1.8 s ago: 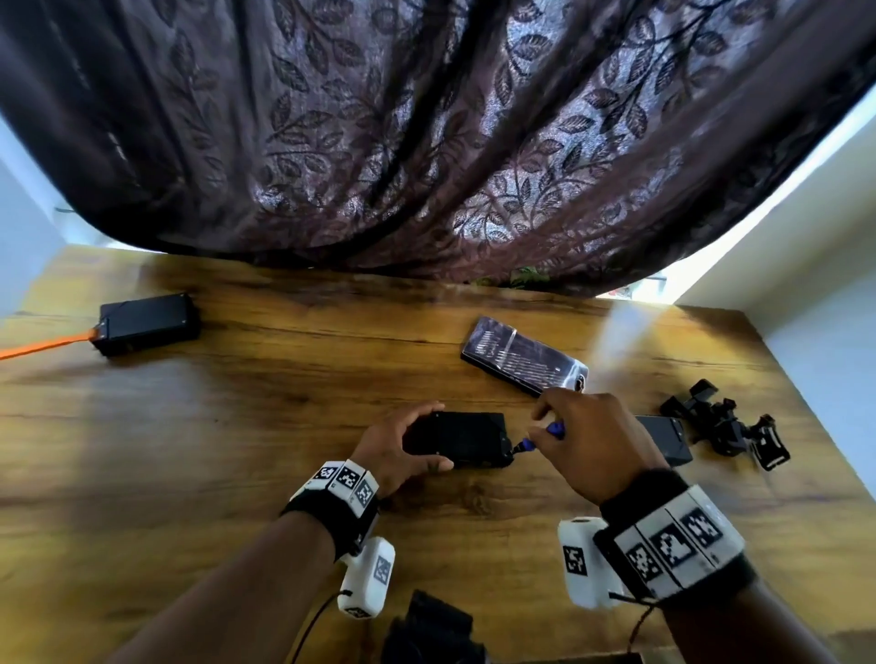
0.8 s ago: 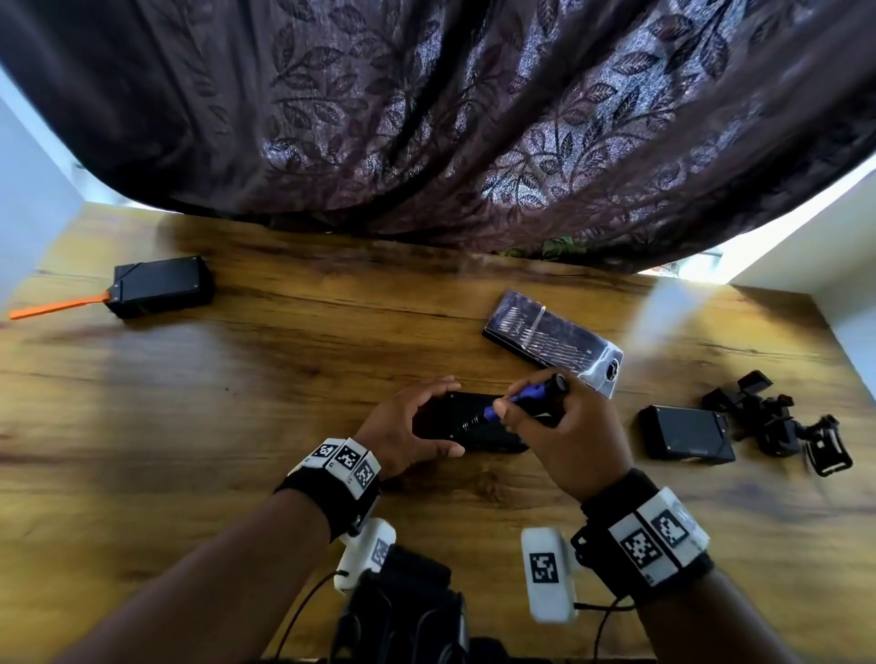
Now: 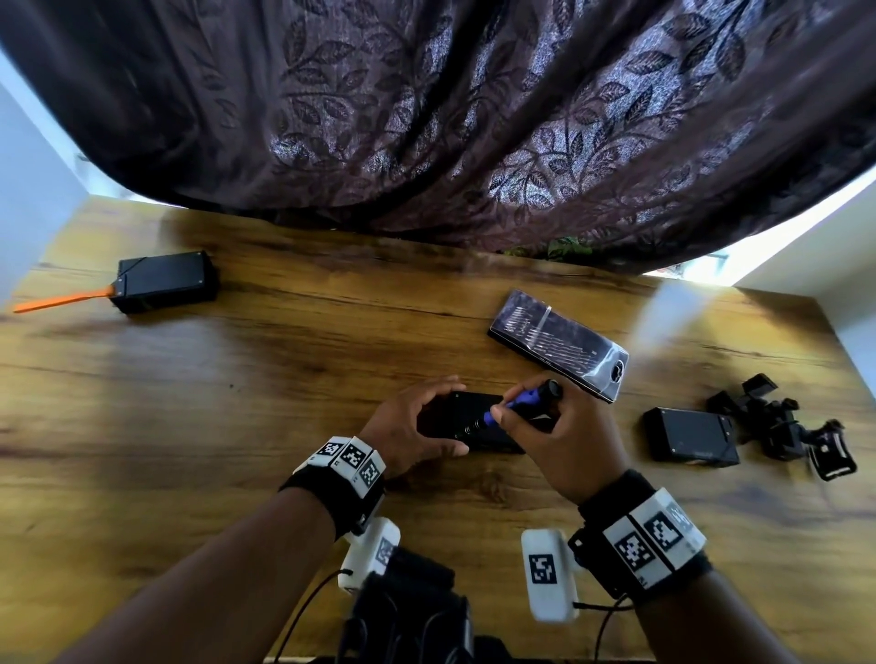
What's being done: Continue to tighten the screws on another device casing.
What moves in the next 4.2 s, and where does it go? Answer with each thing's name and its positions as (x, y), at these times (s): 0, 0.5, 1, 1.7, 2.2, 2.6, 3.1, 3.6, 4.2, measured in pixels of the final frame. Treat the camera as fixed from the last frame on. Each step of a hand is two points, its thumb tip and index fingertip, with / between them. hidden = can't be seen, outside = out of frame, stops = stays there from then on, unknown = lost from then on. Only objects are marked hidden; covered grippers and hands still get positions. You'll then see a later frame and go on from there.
blue and black screwdriver: (515, 404) (488, 411) (482, 406) (472, 420) (482, 425) (495, 418) (485, 414) (495, 409) (479, 410)
right hand: (496, 412)/(508, 404) (468, 410)/(482, 399) (457, 402)/(467, 398) (454, 389)/(467, 381) (476, 387)/(483, 393) (490, 422)/(471, 386) (483, 419)/(461, 396) (491, 422)/(474, 382) (467, 421)/(457, 394)

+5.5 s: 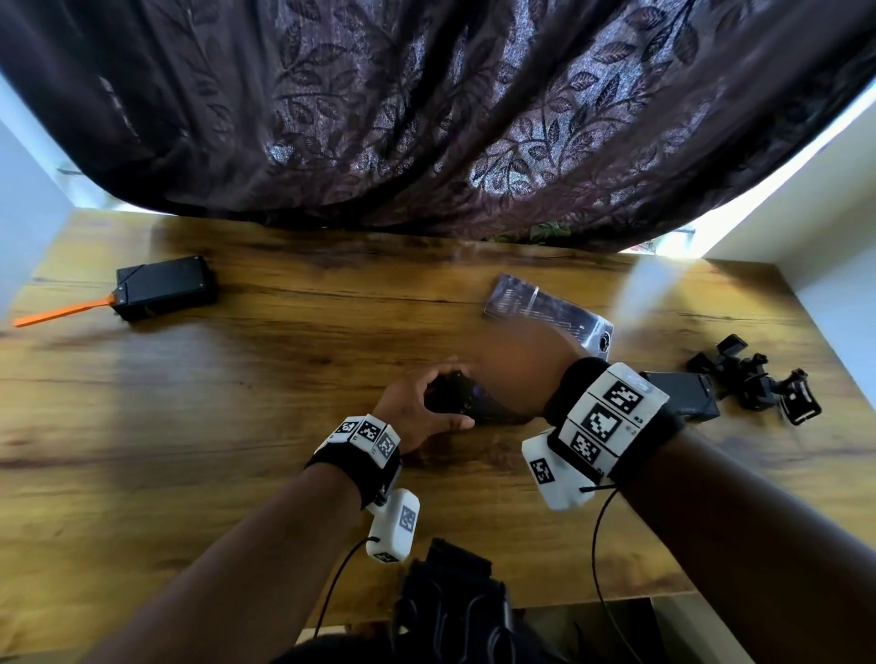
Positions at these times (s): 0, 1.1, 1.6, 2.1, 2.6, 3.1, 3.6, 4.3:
blue and black screwdriver: hidden hidden hidden (477, 392) (478, 392) (488, 390) (530, 368) (529, 371)
plain black device casing: (465, 398) (451, 396) (462, 397) (475, 401) (472, 400) (475, 399) (483, 397) (484, 401)
left hand: (473, 422)/(461, 372) (472, 423)/(461, 371) (472, 421)/(462, 362) (468, 423)/(463, 366) (466, 422)/(461, 368) (466, 423)/(464, 363) (467, 407)/(467, 366) (456, 380)/(463, 373)
right hand: (464, 366)/(482, 374) (465, 372)/(495, 382) (471, 374)/(509, 381) (465, 366)/(503, 372) (460, 358)/(490, 368) (477, 353)/(495, 366) (527, 346)/(536, 360) (537, 375)/(537, 365)

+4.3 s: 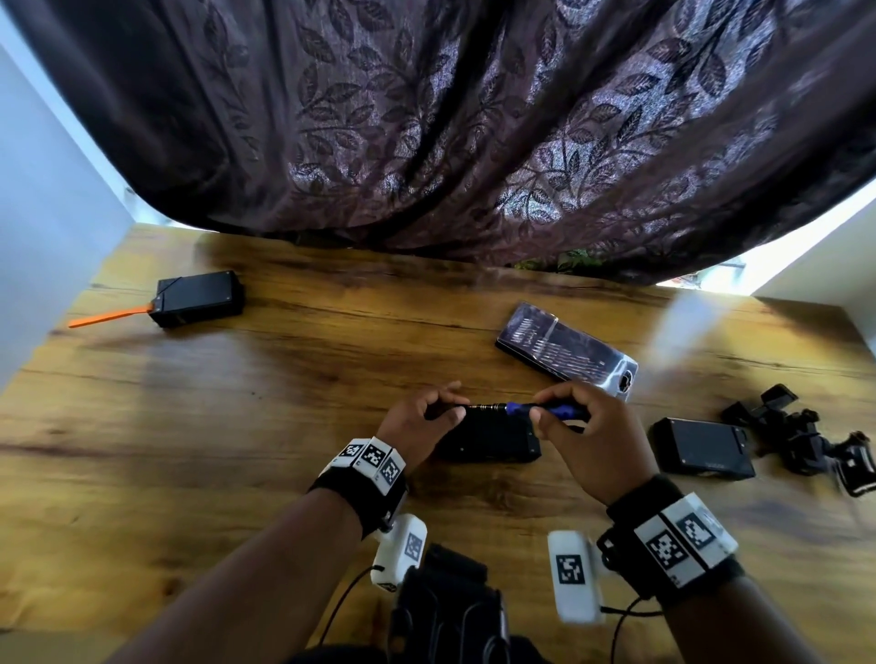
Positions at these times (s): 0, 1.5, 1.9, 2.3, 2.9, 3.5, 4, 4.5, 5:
blue and black screwdriver: (527, 409) (461, 391) (466, 387) (468, 387) (463, 397) (472, 391) (471, 390) (479, 380) (472, 387)
left hand: (459, 409)/(467, 403) (463, 427)/(462, 403) stops
right hand: (536, 414)/(536, 404) (451, 369)/(458, 367) (464, 381)/(455, 370) (475, 388)/(454, 368) (462, 393)/(447, 375) (473, 394)/(459, 376) (475, 391)/(459, 368) (471, 381)/(474, 366) (460, 360)/(496, 369)

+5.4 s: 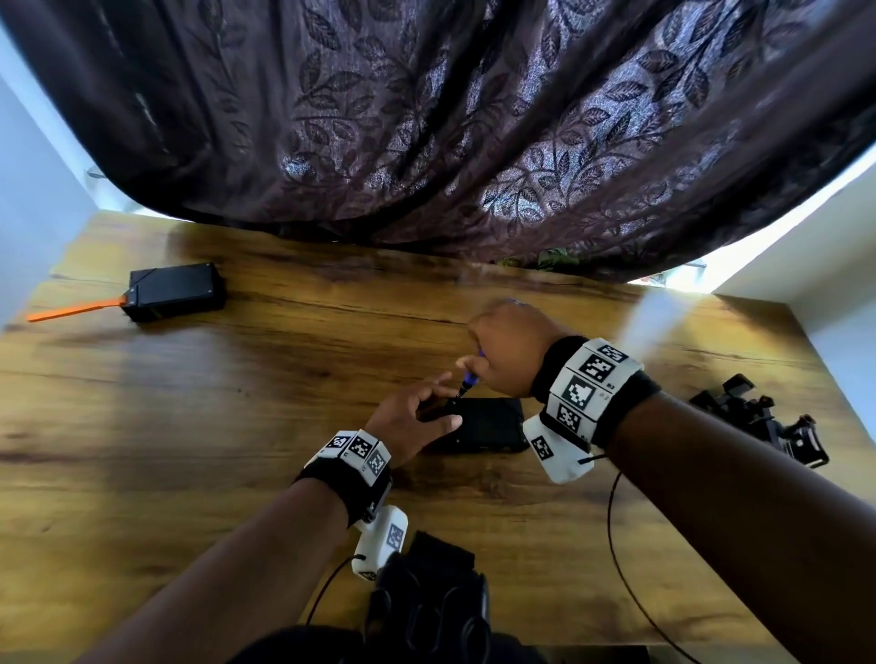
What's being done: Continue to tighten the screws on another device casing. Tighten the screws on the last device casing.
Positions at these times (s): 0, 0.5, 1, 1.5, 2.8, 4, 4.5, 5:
blue and black screwdriver: (471, 376) (465, 378) (464, 379) (478, 375) (598, 418) (781, 448) (771, 410) (647, 367)
plain black device casing: (475, 426) (477, 426) (476, 428) (473, 427) (477, 427) (663, 456) (656, 425) (690, 426)
left hand: (459, 419)/(458, 396) (459, 419)/(459, 396) (459, 419)/(458, 396) (459, 419)/(460, 395) (476, 456)/(468, 394) (687, 484)/(682, 418) (675, 455)/(670, 383) (521, 411)/(511, 363)
right hand: (464, 359)/(492, 358) (468, 372)/(469, 365) (473, 384)/(457, 365) (463, 352)/(500, 362) (604, 431)/(582, 446) (734, 477)/(755, 478) (747, 431)/(754, 438) (647, 385)/(644, 413)

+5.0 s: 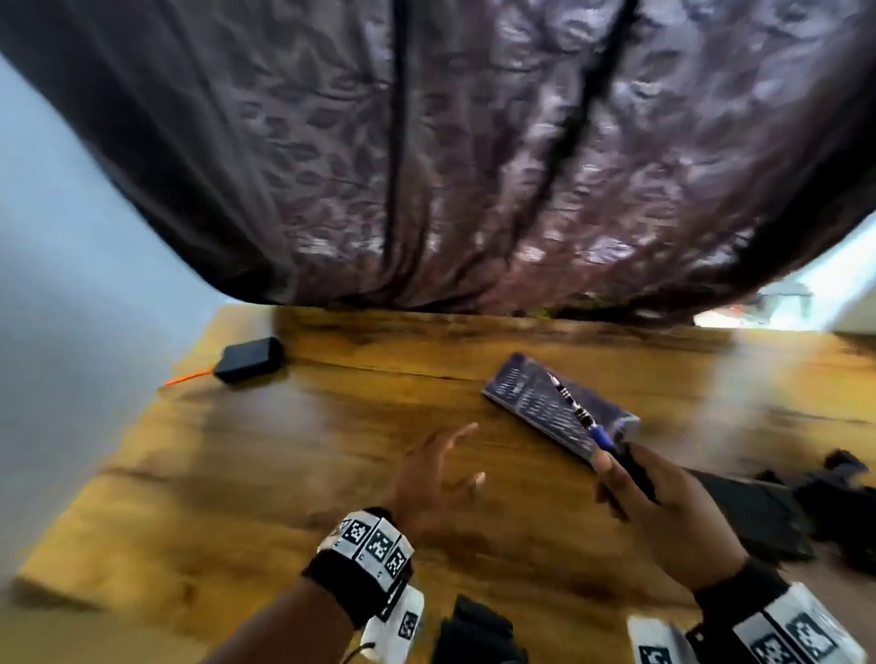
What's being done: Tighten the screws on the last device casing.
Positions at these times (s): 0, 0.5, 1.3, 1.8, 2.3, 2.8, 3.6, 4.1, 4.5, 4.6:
blue and black screwdriver: (600, 435) (322, 403) (387, 436) (477, 474) (530, 472) (507, 464) (479, 475) stops
black device casing with orange strap: (249, 360) (249, 360) (302, 395) (410, 480) (429, 483) stops
left hand: (476, 474)/(470, 424) (225, 420)/(219, 387) (292, 426)/(294, 380) (404, 506)/(410, 438) (434, 507)/(454, 455) (422, 504)/(460, 481) (432, 501)/(450, 457) stops
right hand: (591, 457)/(600, 490) (313, 423)/(335, 438) (378, 459)/(383, 481) (467, 489)/(482, 517) (527, 494)/(529, 518) (506, 473)/(519, 498) (486, 481)/(489, 480) (485, 483)/(486, 482) (485, 484)/(488, 482) (478, 482)/(483, 479)

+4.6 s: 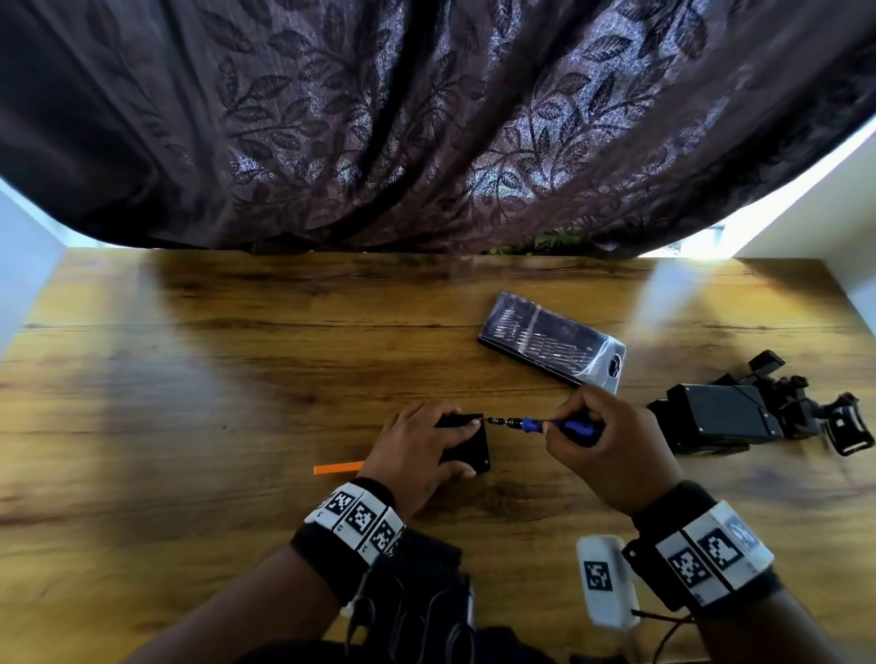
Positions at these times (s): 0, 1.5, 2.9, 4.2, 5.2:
blue and black screwdriver: (541, 426) (494, 399) (488, 408) (492, 409) (548, 453)
left hand: (474, 458)/(481, 409) (456, 465)/(461, 398) (450, 467)/(452, 413) (446, 465)/(450, 411) (449, 467)/(484, 410)
right hand: (544, 433)/(559, 430) (502, 402)/(484, 375) (476, 394)/(502, 393) (484, 379)/(518, 397) (549, 450)/(560, 455)

